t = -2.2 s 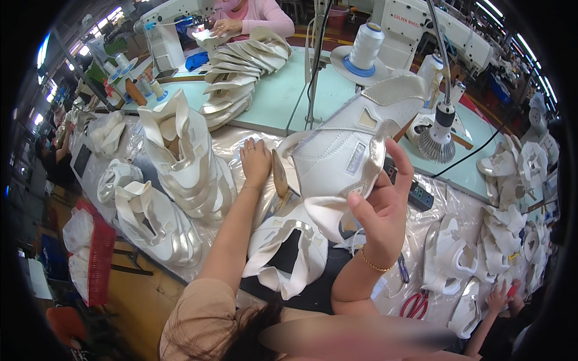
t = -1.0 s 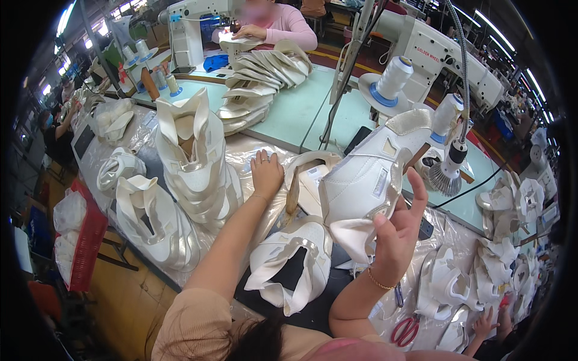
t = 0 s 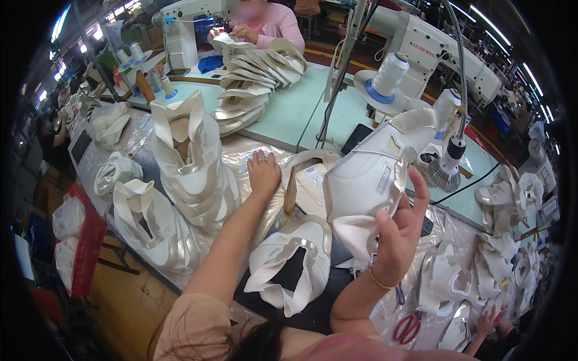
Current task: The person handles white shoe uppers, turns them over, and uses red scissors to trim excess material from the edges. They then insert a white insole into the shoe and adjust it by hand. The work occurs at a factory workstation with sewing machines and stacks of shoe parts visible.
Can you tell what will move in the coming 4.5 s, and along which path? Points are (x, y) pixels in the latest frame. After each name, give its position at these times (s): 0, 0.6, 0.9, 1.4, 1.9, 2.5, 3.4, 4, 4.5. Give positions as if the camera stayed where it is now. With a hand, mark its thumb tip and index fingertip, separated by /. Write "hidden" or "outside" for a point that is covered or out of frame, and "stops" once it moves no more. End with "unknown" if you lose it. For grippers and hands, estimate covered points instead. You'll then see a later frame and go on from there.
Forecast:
right hand: (381, 214)/(411, 169) (381, 215)/(409, 171) (379, 217)/(407, 172) (371, 208)/(398, 161) (379, 208)/(405, 163) (378, 209)/(402, 165) unknown

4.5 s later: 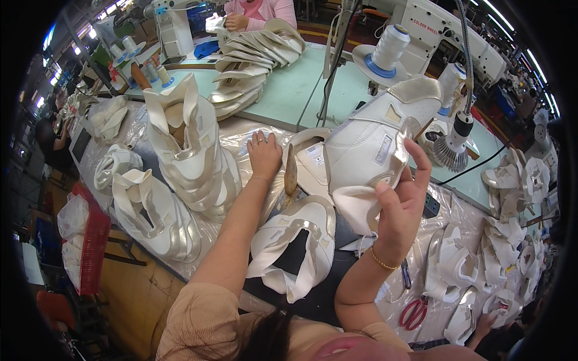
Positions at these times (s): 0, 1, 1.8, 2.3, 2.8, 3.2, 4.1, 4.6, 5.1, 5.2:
white shoe upper with gold trim: (373, 149) (368, 150) (365, 152) (358, 153) (354, 152) (362, 156) (377, 157) (384, 157) (377, 156) (379, 160)
right hand: (381, 183)/(408, 140) (380, 179)/(407, 139) (378, 181)/(402, 138) (374, 182)/(395, 137) (368, 179)/(391, 137) (376, 187)/(400, 142) (394, 187)/(416, 144) (398, 187)/(420, 144) (392, 188)/(415, 146) (392, 193)/(417, 149)

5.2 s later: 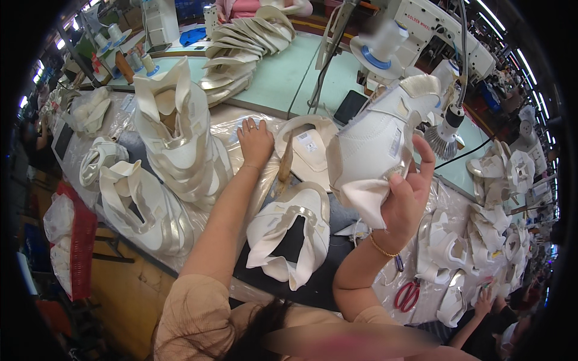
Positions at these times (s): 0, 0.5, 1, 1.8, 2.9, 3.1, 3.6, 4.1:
white shoe upper with gold trim: (379, 146) (260, 16) (268, 27) (281, 34) hidden hidden hidden hidden
white shoe upper with gold trim: hidden hidden (295, 76) (295, 76) (274, 70) (258, 46) (255, 136) (189, 198)
left hand: (266, 131)/(261, 123) (272, 132)/(265, 123) (276, 133)/(269, 122) (278, 135)/(270, 122) (275, 134)/(268, 122) (270, 133)/(266, 120) (258, 208)/(241, 138) (122, 222)/(132, 174)
right hand: (393, 178)/(414, 137) (274, 16)/outside (263, 1)/(265, 8) outside (295, 61)/(292, 54) (278, 34)/(280, 26) (266, 77)/(282, 58) (320, 248)/(333, 194)

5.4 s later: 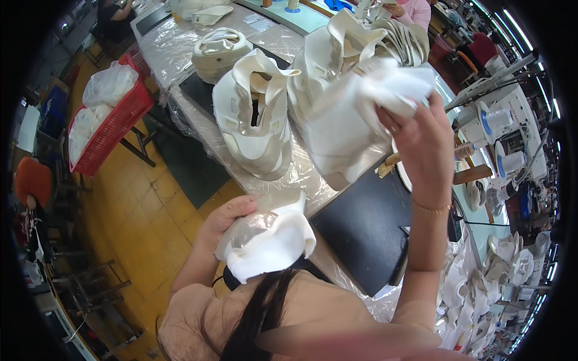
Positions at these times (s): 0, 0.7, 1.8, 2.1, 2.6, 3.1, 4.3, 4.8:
white shoe upper with gold trim: (361, 117) (265, 74) stops
white shoe upper with gold trim: (266, 235) (277, 226) (406, 190) (394, 190) (385, 190) (384, 183) (387, 195) (381, 195)
left hand: (252, 201)/(277, 199) (265, 192)/(290, 193) (378, 158)/(403, 164) (370, 166)/(397, 167) (353, 161)/(383, 159) (351, 160)/(371, 154) (395, 211)/(394, 192) (397, 221)/(395, 200)
right hand: (413, 100)/(410, 80) (309, 64)/(298, 59) (424, 227)/(429, 229) (416, 233)/(414, 225) (402, 236)/(411, 235) (412, 251)/(412, 233) (411, 189)/(404, 193) (410, 183)/(404, 193)

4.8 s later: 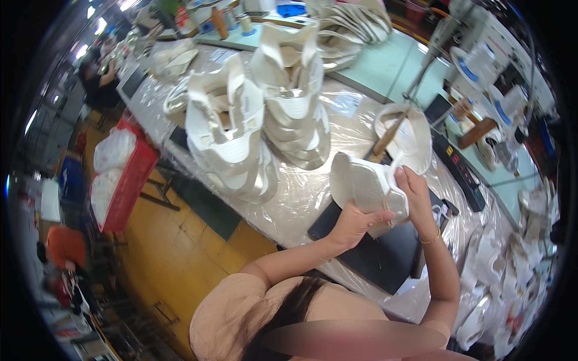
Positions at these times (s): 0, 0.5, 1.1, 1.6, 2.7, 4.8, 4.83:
white shoe upper with gold trim: (370, 190) (366, 185) (373, 180) (379, 182) (379, 213) (397, 215) (398, 212)
left hand: (389, 214)/(386, 191) (390, 213)/(388, 190) (403, 200)/(402, 180) (402, 207)/(405, 198) (359, 262)/(357, 257) (373, 240)/(371, 239) (372, 242)/(366, 244)
right hand: (397, 168)/(397, 180) (394, 165)/(396, 181) (423, 176)/(428, 167) (399, 214)/(413, 211) (388, 256)/(389, 245) (393, 249)/(397, 243) (393, 250)/(395, 245)

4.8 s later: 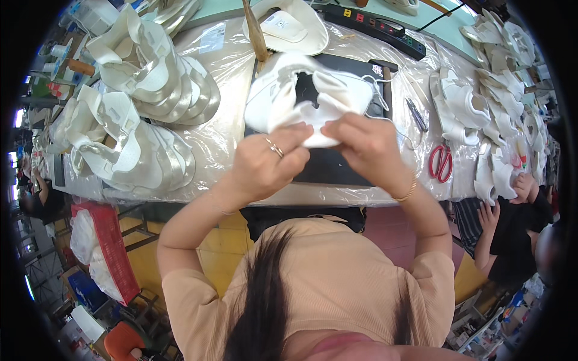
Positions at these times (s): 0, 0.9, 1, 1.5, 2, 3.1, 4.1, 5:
white shoe upper with gold trim: (307, 97) (314, 114) (315, 114) (327, 105) (311, 95) (300, 84) (280, 101) (295, 86)
left hand: (299, 147)/(291, 153) (292, 171)/(299, 168) (292, 171)/(300, 166) (318, 158)/(315, 155) (331, 151)/(330, 140) (278, 116)/(282, 105) (271, 117)/(272, 107) (286, 106)/(292, 95)
right hand: (333, 141)/(330, 134) (333, 167)/(323, 153) (334, 170)/(325, 156) (341, 161)/(330, 138) (342, 144)/(331, 123) (306, 130)/(305, 115) (304, 142)/(304, 131) (306, 131)/(305, 119)

